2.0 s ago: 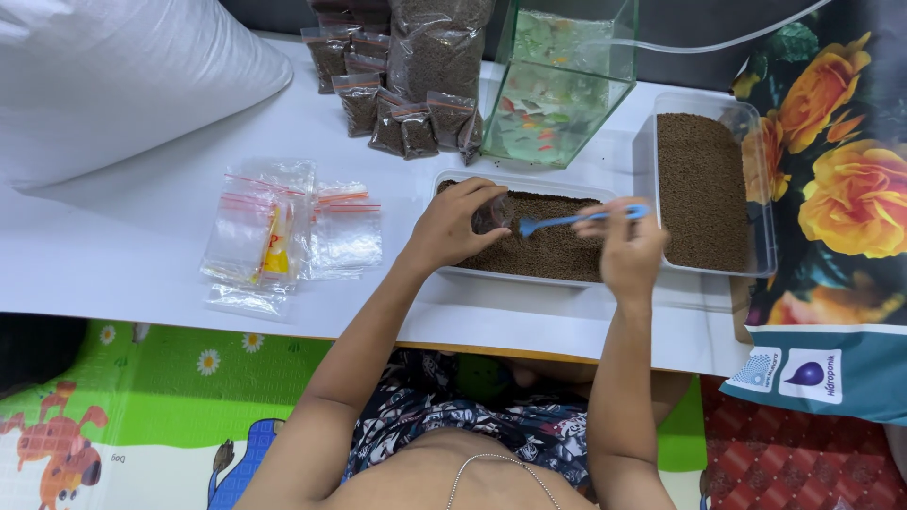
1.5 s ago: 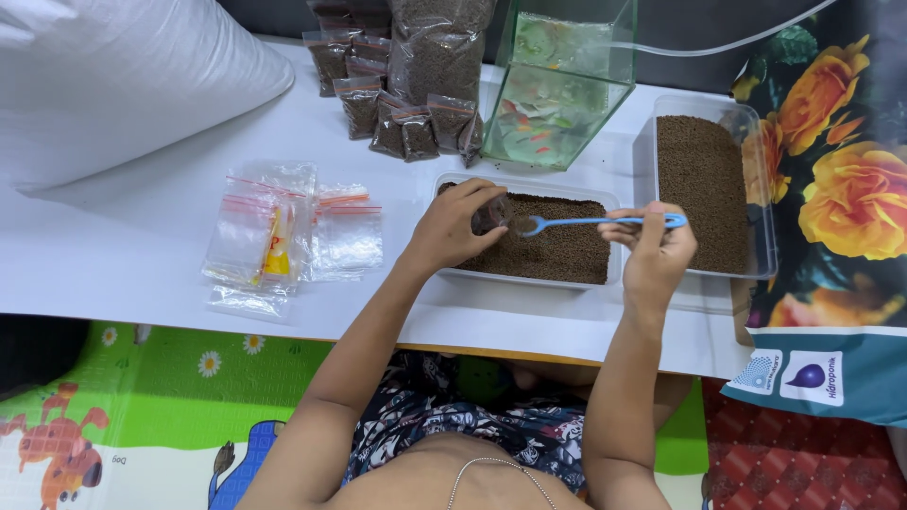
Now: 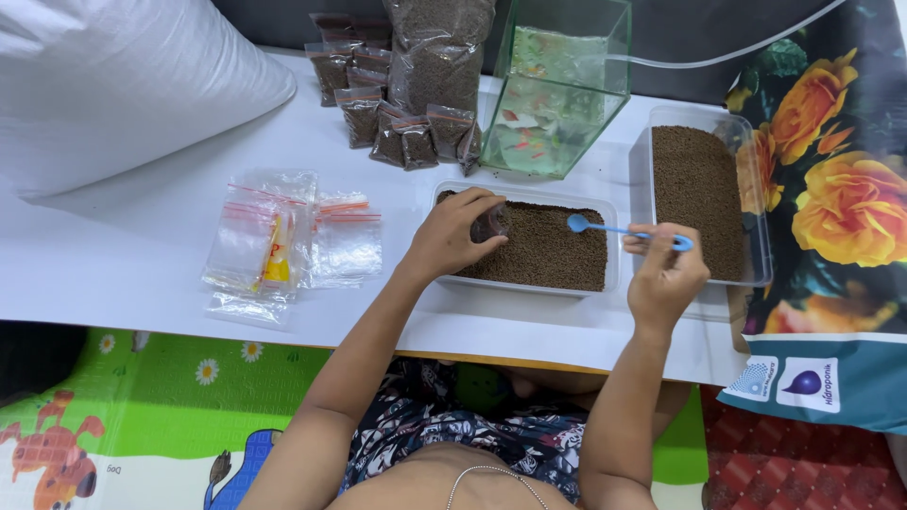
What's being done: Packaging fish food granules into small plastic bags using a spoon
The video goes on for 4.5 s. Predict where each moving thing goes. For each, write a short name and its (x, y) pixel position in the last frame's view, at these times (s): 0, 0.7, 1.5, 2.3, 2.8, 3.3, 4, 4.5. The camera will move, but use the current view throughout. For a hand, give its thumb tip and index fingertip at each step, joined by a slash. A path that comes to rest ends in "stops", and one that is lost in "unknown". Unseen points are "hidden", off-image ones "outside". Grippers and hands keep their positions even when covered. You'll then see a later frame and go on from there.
blue plastic spoon: (629, 232) (602, 239) (575, 259) (598, 227) (513, 256) (575, 259) (599, 246) (604, 233)
small zip bag of fish food: (490, 224) (490, 224) (491, 224) (484, 211) (477, 200) (473, 214) (497, 234) (493, 238)
left hand: (501, 239)/(506, 201) (501, 236)/(507, 200) (502, 237)/(506, 199) (504, 225)/(502, 186) (493, 201)/(481, 160) (472, 189)/(484, 164) (510, 259)/(514, 214) (505, 266)/(511, 216)
right hand: (668, 224)/(650, 234) (662, 232)/(642, 241) (606, 239)/(593, 253) (648, 222)/(632, 225) (534, 258)/(527, 252) (601, 253)/(604, 247) (632, 226)/(630, 230) (651, 220)/(628, 224)

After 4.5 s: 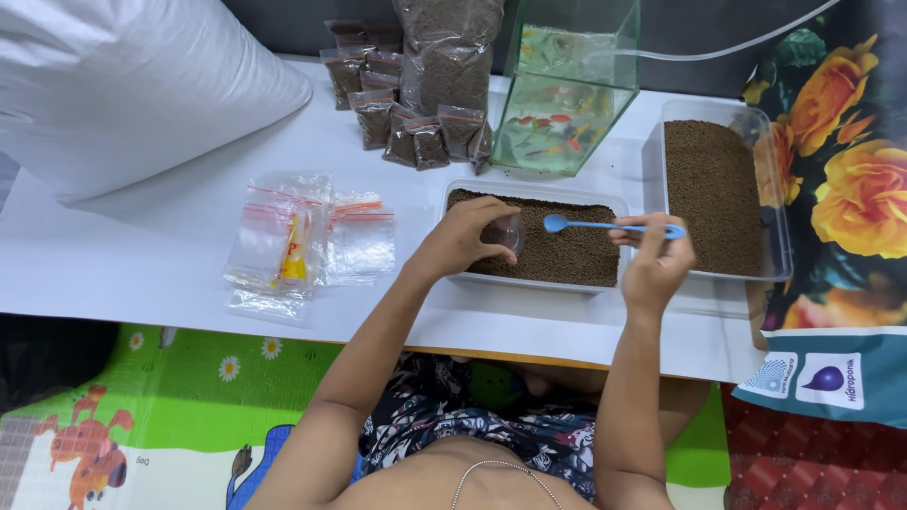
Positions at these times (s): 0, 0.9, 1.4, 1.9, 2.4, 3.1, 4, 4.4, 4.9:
blue plastic spoon: (614, 227) (602, 230) (601, 240) (632, 231) (608, 228) (591, 246) (570, 233) (579, 242) (601, 233)
left hand: (515, 261)/(520, 212) (515, 253)/(520, 207) (516, 241)/(517, 203) unknown
right hand: (661, 213)/(638, 217) (645, 216)/(625, 227) (651, 222)/(638, 233) (672, 218)/(655, 230) (666, 220)/(644, 227) (629, 226)/(620, 237) (610, 217)/(592, 230) (619, 215)/(604, 231) (667, 233)/(642, 238)

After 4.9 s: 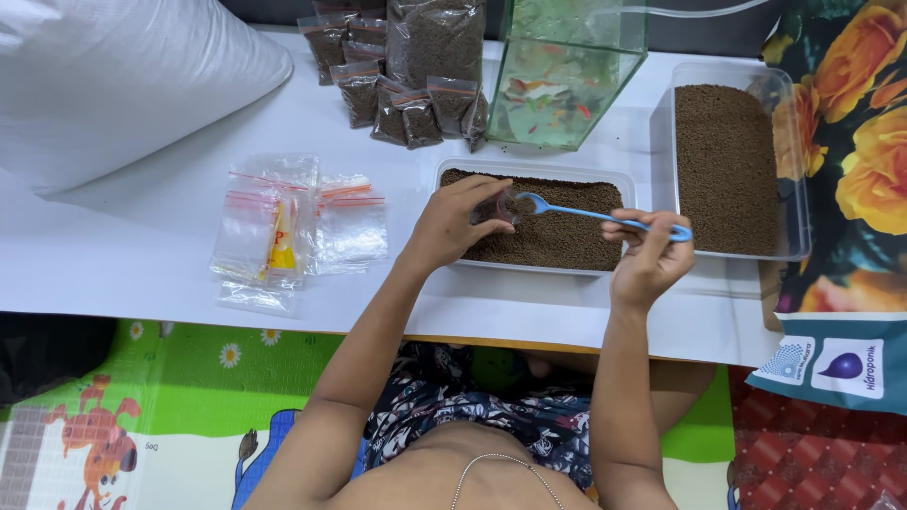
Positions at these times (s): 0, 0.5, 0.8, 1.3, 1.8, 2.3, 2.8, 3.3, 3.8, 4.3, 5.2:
blue plastic spoon: (602, 217) (575, 224) (589, 221) (591, 214) (571, 228) (597, 208) (566, 233) (614, 204) (568, 240) (617, 210) (595, 231)
right hand: (674, 216)/(647, 222) (612, 199)/(592, 219) (640, 195)/(621, 212) (658, 218)/(632, 223) (599, 200)/(587, 218) (659, 197)/(635, 205) (590, 205)/(581, 223) (684, 195)/(659, 205) (592, 214)/(580, 232) (682, 203)/(660, 211) (649, 212)/(635, 224)

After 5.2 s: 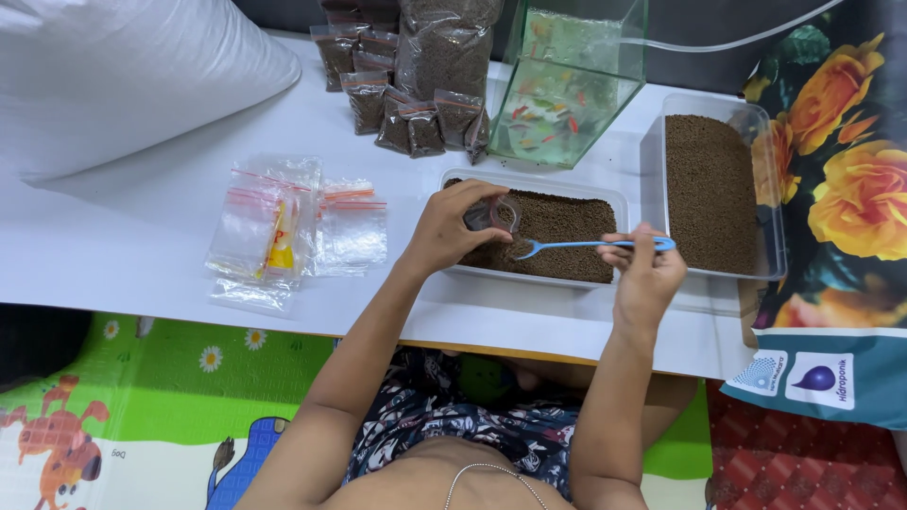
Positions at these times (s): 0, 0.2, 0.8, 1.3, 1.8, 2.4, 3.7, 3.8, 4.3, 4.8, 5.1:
blue plastic spoon: (592, 244) (607, 235) (560, 243) (617, 235) (615, 223) (593, 244) stops
small zip bag of fish food: (490, 215) (490, 217) (491, 215) (491, 215) (490, 214) (495, 224) (542, 229) (546, 230) (556, 233) (532, 227) (536, 232)
left hand: (509, 234)/(510, 187) (507, 234)/(509, 189) (507, 228)/(508, 183) (507, 232)/(508, 187) (509, 233)/(508, 183) (501, 226)/(511, 178) (500, 200)/(494, 179) (497, 199)/(492, 180) (502, 203)/(497, 185) (516, 220)/(516, 187) (514, 219)/(514, 195)
right hand: (645, 226)/(631, 237) (672, 228)/(653, 236) (586, 223)/(573, 237) (675, 221)/(659, 233) (673, 219)/(655, 221) (516, 240)/(534, 227) (539, 239)/(539, 227) (536, 239)/(541, 231) (541, 225)/(551, 223) (521, 235)/(530, 204) (539, 228)/(540, 211)

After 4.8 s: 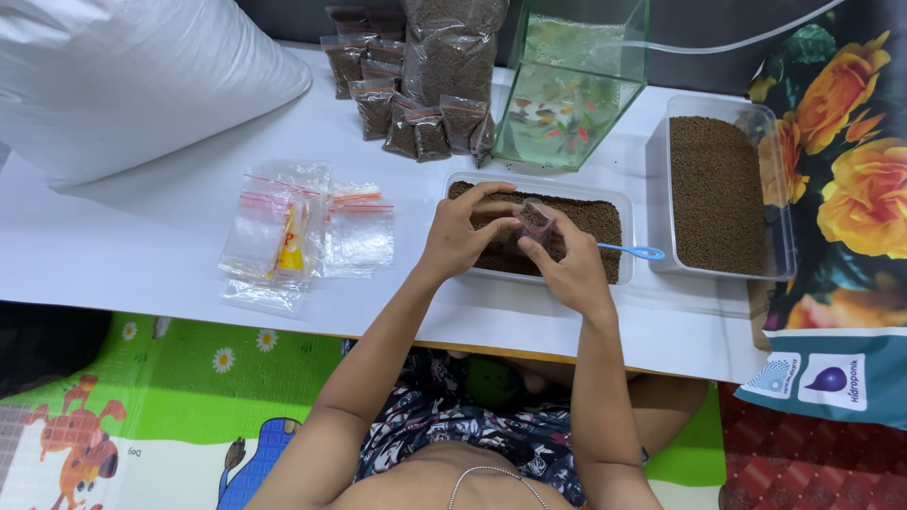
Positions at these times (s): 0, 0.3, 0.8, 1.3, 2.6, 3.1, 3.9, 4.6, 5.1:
small zip bag of fish food: (533, 228) (537, 233) (529, 236) (531, 244) (538, 249) (537, 253) (548, 246) stops
left hand: (517, 221)/(516, 189) (515, 220)/(515, 196) (521, 225)/(524, 194) (527, 239)/(528, 235) (527, 235)/(534, 234) (531, 248)/(529, 246) (532, 247)/(527, 247) (531, 249)/(525, 252) (530, 239)/(525, 241)
right hand: (522, 236)/(531, 205) (539, 229)/(541, 212) (540, 224)/(538, 217) (538, 236)/(534, 236) (547, 236)/(548, 229) (544, 241)/(546, 240) (564, 232)/(565, 230) (566, 225)/(568, 226) (565, 223)/(566, 225)

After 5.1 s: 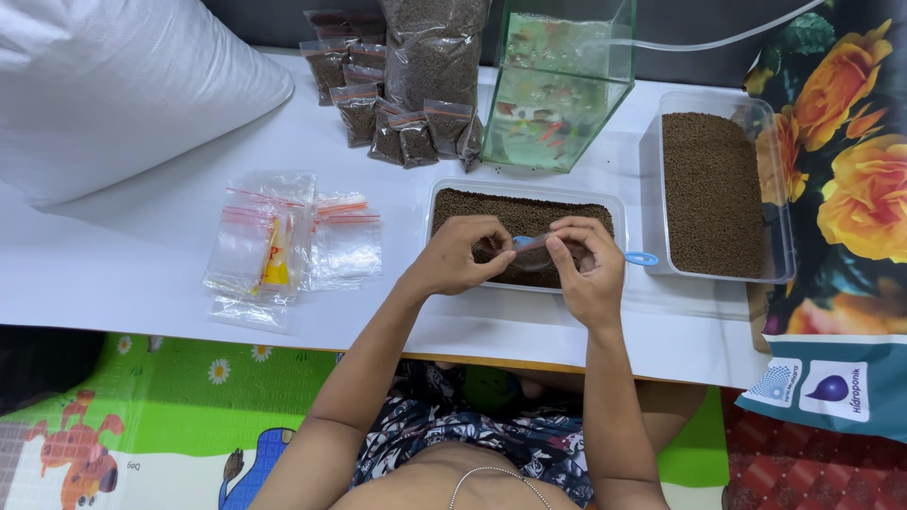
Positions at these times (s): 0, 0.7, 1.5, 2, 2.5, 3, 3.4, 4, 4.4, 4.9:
small zip bag of fish food: (534, 255) (523, 266) (510, 265) (506, 263) (506, 261) (542, 244) (538, 256) (541, 255) (429, 159) (317, 77)
left hand: (514, 253)/(509, 255) (515, 263)/(510, 263) (509, 257)/(509, 260) (509, 262)/(505, 257) (510, 254)/(506, 255) (509, 266)/(507, 265) (518, 246)/(518, 248) (532, 259)/(527, 209) (435, 180)/(422, 143) (324, 91)/(303, 80)
right hand: (550, 234)/(552, 236) (525, 252)/(527, 253) (511, 263)/(506, 248) (509, 262)/(504, 255) (513, 257)/(508, 250) (563, 236)/(558, 232) (551, 240)/(554, 235) (568, 242)/(564, 240) (583, 237)/(569, 223) (571, 237)/(557, 230)

